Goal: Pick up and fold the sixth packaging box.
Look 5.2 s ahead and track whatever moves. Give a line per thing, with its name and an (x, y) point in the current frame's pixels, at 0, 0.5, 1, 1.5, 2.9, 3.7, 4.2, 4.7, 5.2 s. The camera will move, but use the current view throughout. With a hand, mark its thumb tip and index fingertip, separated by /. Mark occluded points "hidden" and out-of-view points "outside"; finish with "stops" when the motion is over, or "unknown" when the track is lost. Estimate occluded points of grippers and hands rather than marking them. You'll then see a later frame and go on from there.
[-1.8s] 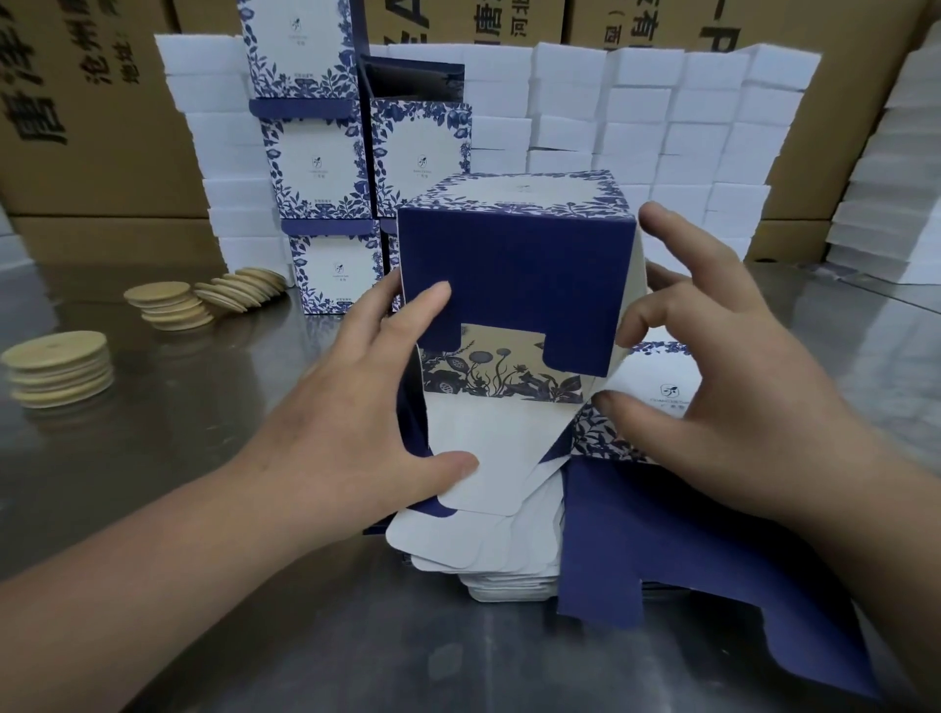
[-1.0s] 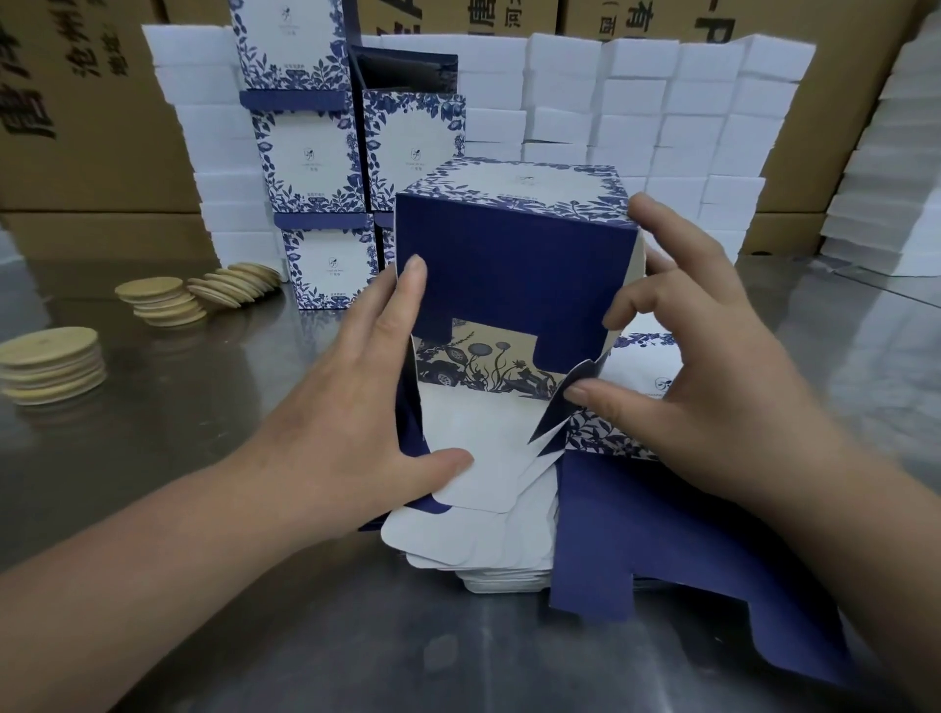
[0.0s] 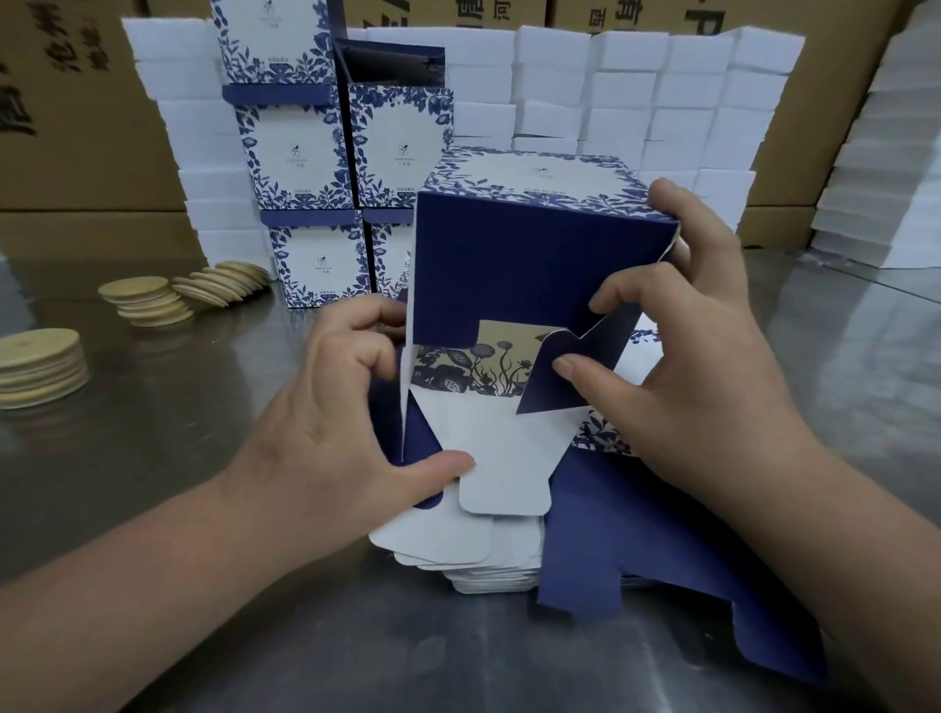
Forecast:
navy and white floral packaging box: (535, 294) (528, 295) (516, 298) (515, 298) (501, 292) (497, 303) stops
left hand: (474, 471)/(401, 380) (461, 463)/(456, 369) (449, 492)/(497, 355) (465, 469)/(472, 377) (472, 408)/(443, 298) (456, 345)/(457, 349) (455, 349)/(429, 339) (445, 355)/(424, 340) (438, 362)/(422, 348)
right hand: (558, 365)/(586, 317) (554, 369)/(576, 326) (556, 362)/(554, 289) (556, 365)/(553, 293) (523, 365)/(530, 286) (529, 334)/(535, 288) (524, 333)/(548, 289) (519, 343)/(546, 291) (527, 357)/(548, 301)

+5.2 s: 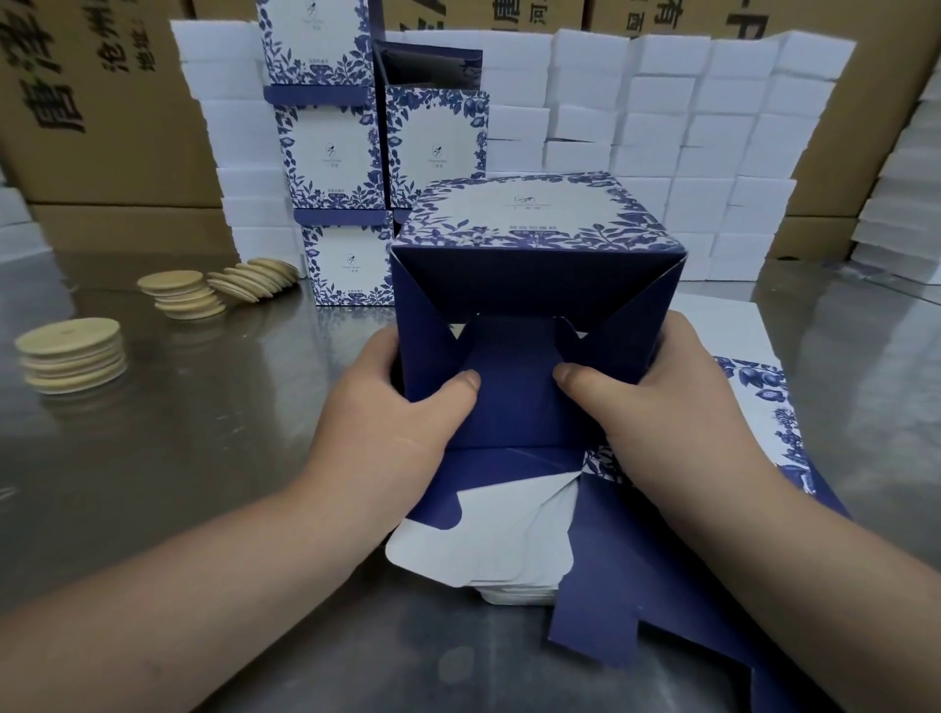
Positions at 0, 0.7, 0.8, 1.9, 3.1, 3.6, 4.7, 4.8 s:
navy and white floral packaging box: (534, 306) (530, 286) (530, 284) (497, 276) (494, 278) (464, 302) (464, 319) (470, 318)
left hand: (472, 366)/(457, 351) (456, 373)/(459, 316) (422, 348)/(468, 297) (460, 375)/(370, 250) (421, 234)/(354, 74) (333, 156)/(362, 159) (363, 190)/(379, 175) (334, 180)/(387, 183)
right hand: (563, 364)/(586, 308) (630, 341)/(583, 345) (680, 320)/(579, 317) (592, 352)/(607, 287) (585, 305)/(645, 115) (616, 279)/(575, 192) (606, 271)/(561, 177) (633, 260)/(566, 185)

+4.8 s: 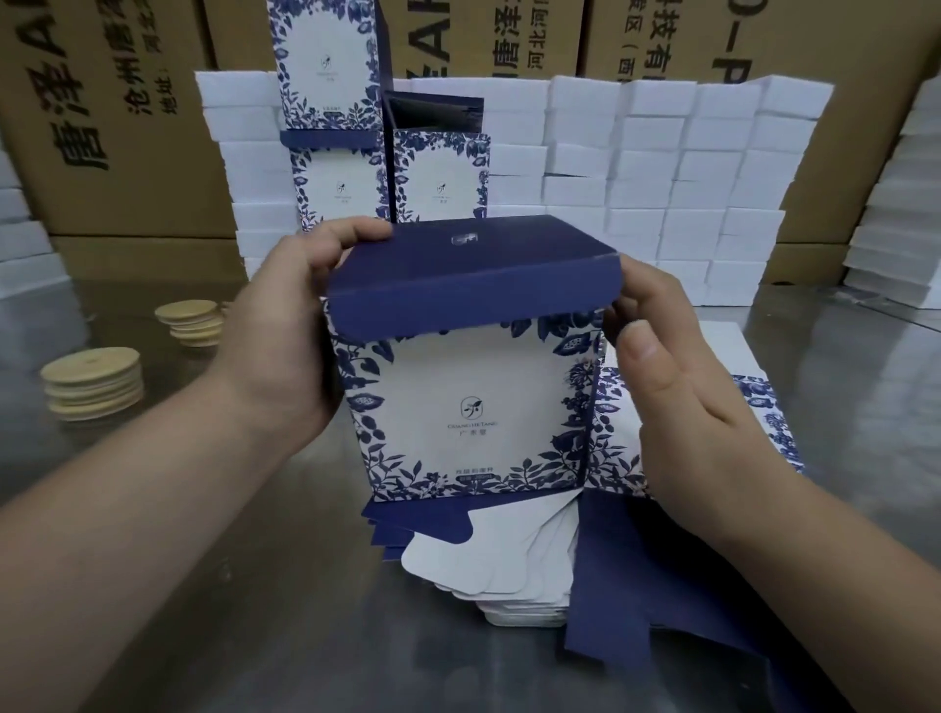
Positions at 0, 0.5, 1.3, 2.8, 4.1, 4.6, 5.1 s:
navy and white floral packaging box: (473, 353) (487, 345) (557, 346) (597, 349) (572, 339) stops
left hand: (350, 228)/(398, 230) (369, 247)/(421, 186) (493, 295)/(522, 245) (452, 267)/(490, 229) (526, 290)/(540, 234) (585, 293)/(565, 260) (577, 282)/(580, 245)
right hand: (618, 305)/(559, 236) (655, 291)/(587, 265) (620, 311)/(655, 287) (719, 302)/(713, 178) (619, 296)/(626, 237) (596, 304)/(621, 271) (592, 289)/(609, 246)

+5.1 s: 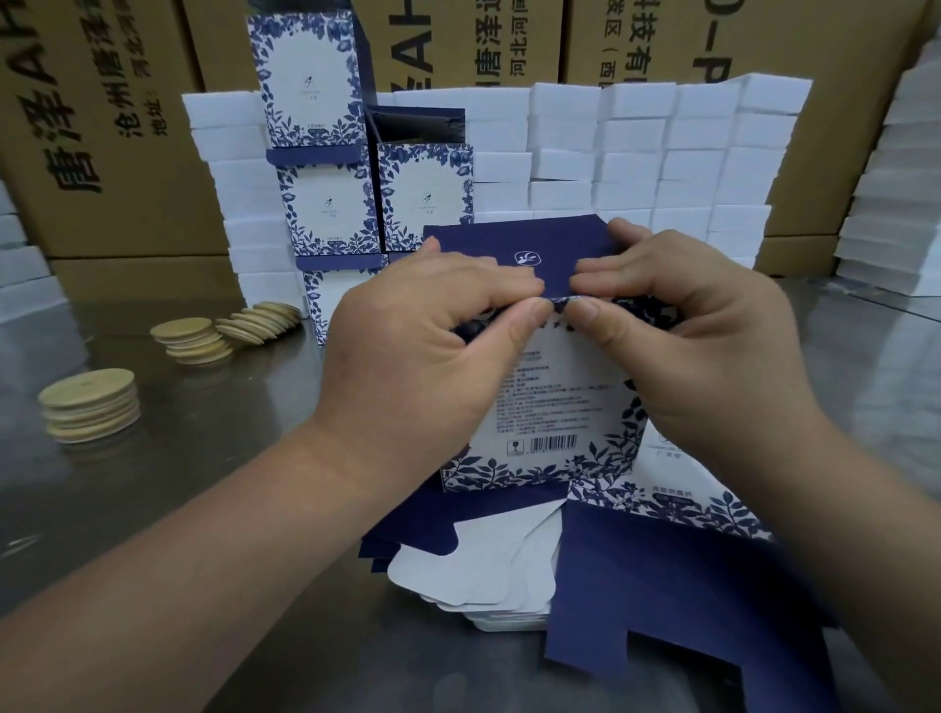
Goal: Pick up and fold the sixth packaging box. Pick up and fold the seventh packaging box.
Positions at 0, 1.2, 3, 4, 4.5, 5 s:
navy and white floral packaging box: (540, 353) (538, 352) (493, 353) (654, 198) (512, 105) (440, 57)
left hand: (545, 293)/(547, 257) (463, 292)/(491, 277) (352, 300)/(408, 328) (412, 384)/(421, 354) (403, 384)/(434, 365) (414, 396)/(440, 375)
right hand: (560, 299)/(571, 259) (635, 286)/(627, 272) (536, 467)/(607, 239) (678, 264)/(676, 222) unknown

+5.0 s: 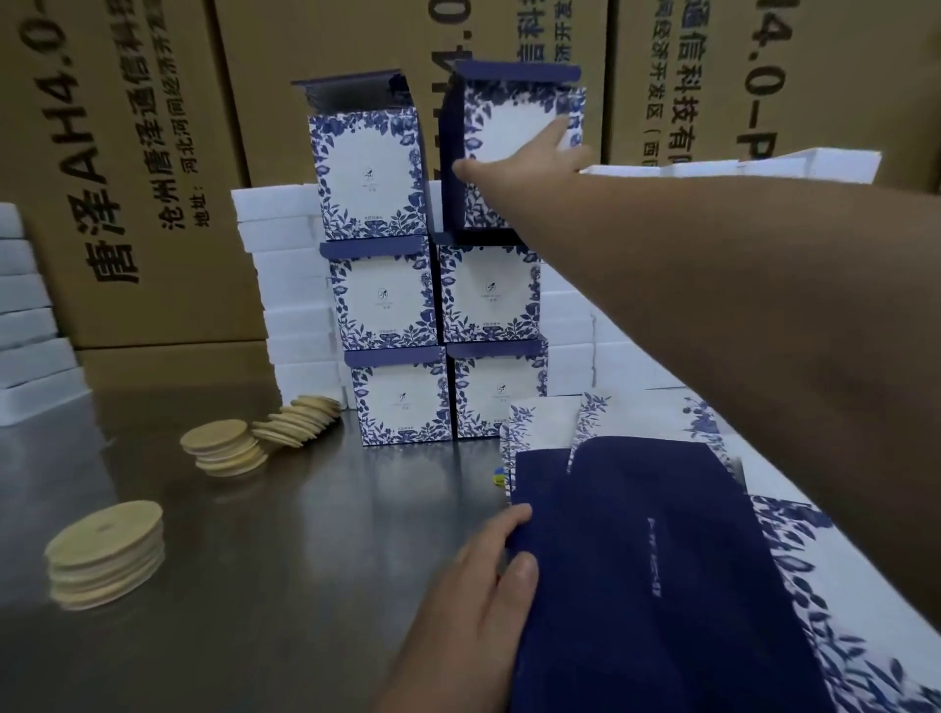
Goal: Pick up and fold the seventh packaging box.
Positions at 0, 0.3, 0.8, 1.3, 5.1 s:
navy and white floral packaging box: (512, 147) (506, 149) (489, 166) stops
navy and white floral packaging box: (720, 566) (720, 566) (720, 566) (720, 566) (723, 526)
left hand: (530, 561)/(542, 514) (539, 561)/(540, 491) (529, 564)/(553, 496) (525, 556)/(548, 507) outside/(585, 469)
right hand: (444, 153)/(569, 119) (463, 184)/(526, 154) (474, 249)/(475, 222) (465, 263)/(469, 239) outside

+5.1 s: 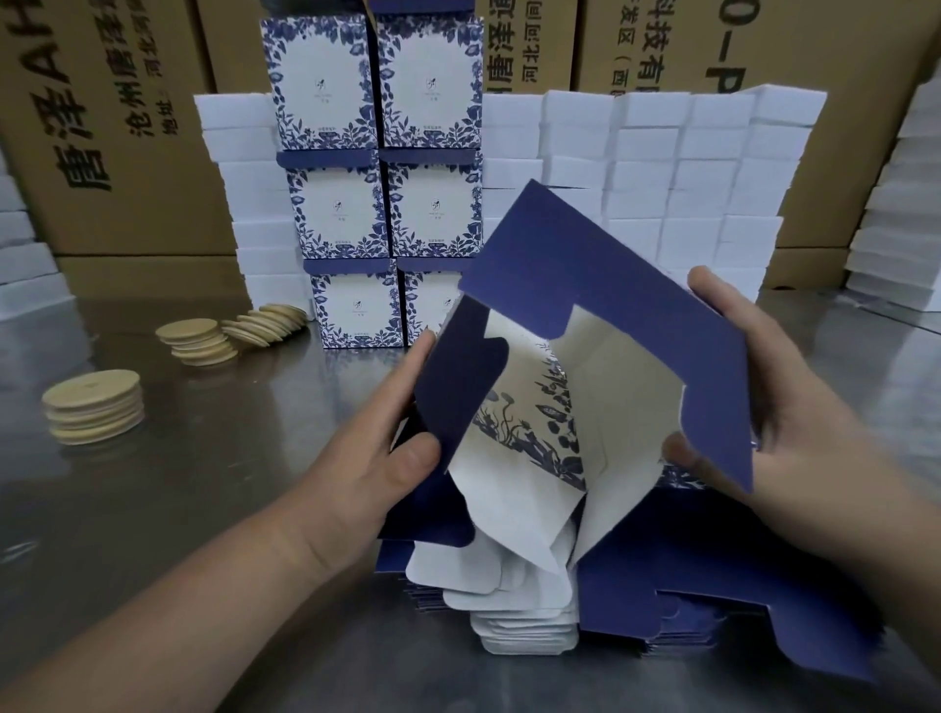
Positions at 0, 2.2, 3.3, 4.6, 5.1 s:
navy and white floral packaging box: (566, 382) (558, 365) (565, 339) (576, 373) (572, 368)
left hand: (469, 436)/(455, 328) (407, 381)/(441, 315) (471, 377)/(421, 419) (492, 460)/(496, 406) (501, 481)/(502, 376)
right hand: (646, 499)/(678, 254) (668, 399)/(638, 382) (665, 408)/(632, 343) (670, 398)/(639, 333) (658, 380)/(717, 275)

